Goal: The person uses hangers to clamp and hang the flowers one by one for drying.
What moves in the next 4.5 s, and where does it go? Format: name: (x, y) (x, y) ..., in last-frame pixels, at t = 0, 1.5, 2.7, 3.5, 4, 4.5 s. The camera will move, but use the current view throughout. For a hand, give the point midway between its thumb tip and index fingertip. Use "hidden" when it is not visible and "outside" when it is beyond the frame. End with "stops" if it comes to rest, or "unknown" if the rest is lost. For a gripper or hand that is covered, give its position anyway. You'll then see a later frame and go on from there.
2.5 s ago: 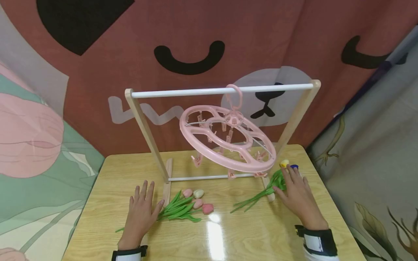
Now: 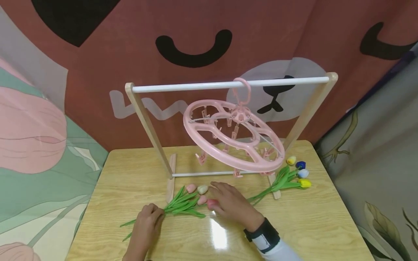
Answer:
deep pink tulip: (176, 210) (195, 180) (193, 175) (194, 171) (194, 165) (194, 163)
left hand: (165, 216) (191, 186) (200, 176) (199, 173) (200, 168) (201, 166)
right hand: (210, 197) (213, 186) (203, 165) (202, 156) (201, 159) (203, 161)

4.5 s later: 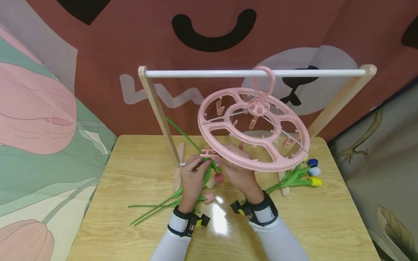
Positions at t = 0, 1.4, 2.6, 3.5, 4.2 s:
deep pink tulip: (203, 155) (202, 151) (211, 152) stops
cream white tulip: (176, 199) (176, 199) (176, 199) (182, 197) (202, 196)
left hand: (211, 159) (209, 157) (178, 188) (167, 201) (186, 198)
right hand: (214, 154) (241, 171) (281, 170) (275, 181) (256, 187)

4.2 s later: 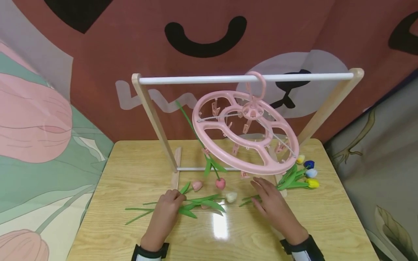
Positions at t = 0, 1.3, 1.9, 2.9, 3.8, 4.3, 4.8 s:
cream white tulip: (195, 201) (219, 190) (214, 188) (220, 182) (220, 178) stops
left hand: (184, 202) (220, 202) (226, 192) (228, 188) (229, 183) stops
right hand: (253, 190) (246, 199) (241, 195) (242, 172) (234, 171) stops

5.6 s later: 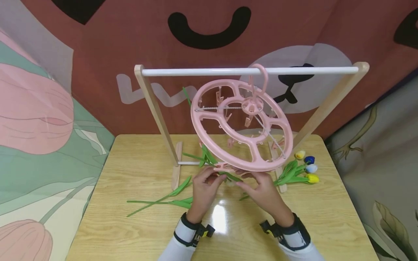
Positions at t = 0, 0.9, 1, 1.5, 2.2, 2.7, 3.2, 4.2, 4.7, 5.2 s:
cream white tulip: (217, 167) (208, 168) (206, 167) (202, 165) (202, 157) stops
light pink tulip: (174, 202) (174, 202) (174, 202) (174, 202) (174, 202) (174, 202) (174, 202) (175, 200) (185, 196) (201, 192)
left hand: (227, 173) (218, 174) (217, 173) (208, 169) (202, 166) (181, 183) (168, 201) (165, 202) (178, 197) (194, 193)
right hand: (238, 177) (282, 158) (281, 161) (275, 173) (266, 179) (287, 177) (296, 174) (264, 181) (248, 180) (232, 188)

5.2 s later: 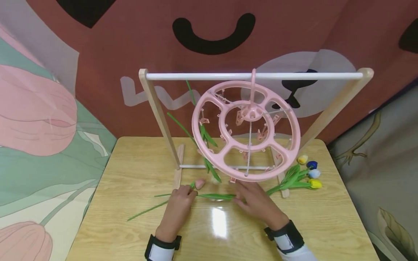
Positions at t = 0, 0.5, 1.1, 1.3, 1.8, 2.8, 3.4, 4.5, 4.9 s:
light pink tulip: (202, 196) (209, 193) (210, 189) (210, 185) (207, 186) (204, 187) (200, 190) (220, 180) (220, 180)
left hand: (195, 196) (202, 194) (206, 191) (211, 194) (218, 190) (213, 193) (209, 195) (227, 186) (229, 184)
right hand: (233, 192) (234, 197) (236, 196) (236, 194) (232, 196) (231, 176) stops

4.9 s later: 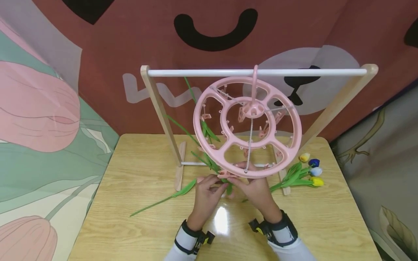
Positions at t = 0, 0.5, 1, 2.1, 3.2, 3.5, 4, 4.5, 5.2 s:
light pink tulip: (221, 177) (218, 175) (221, 177) (231, 178) stops
light pink tulip: (177, 194) (177, 194) (177, 194) (178, 194) (191, 202) (209, 205) (227, 207) (227, 205) (229, 197)
left hand: (230, 182) (227, 178) (226, 182) (169, 198) (181, 204) (197, 205) (218, 206) (220, 205) (238, 201)
right hand: (231, 173) (241, 183) (263, 188) (286, 182) (278, 191) (270, 195) (256, 208) (256, 207) (252, 202)

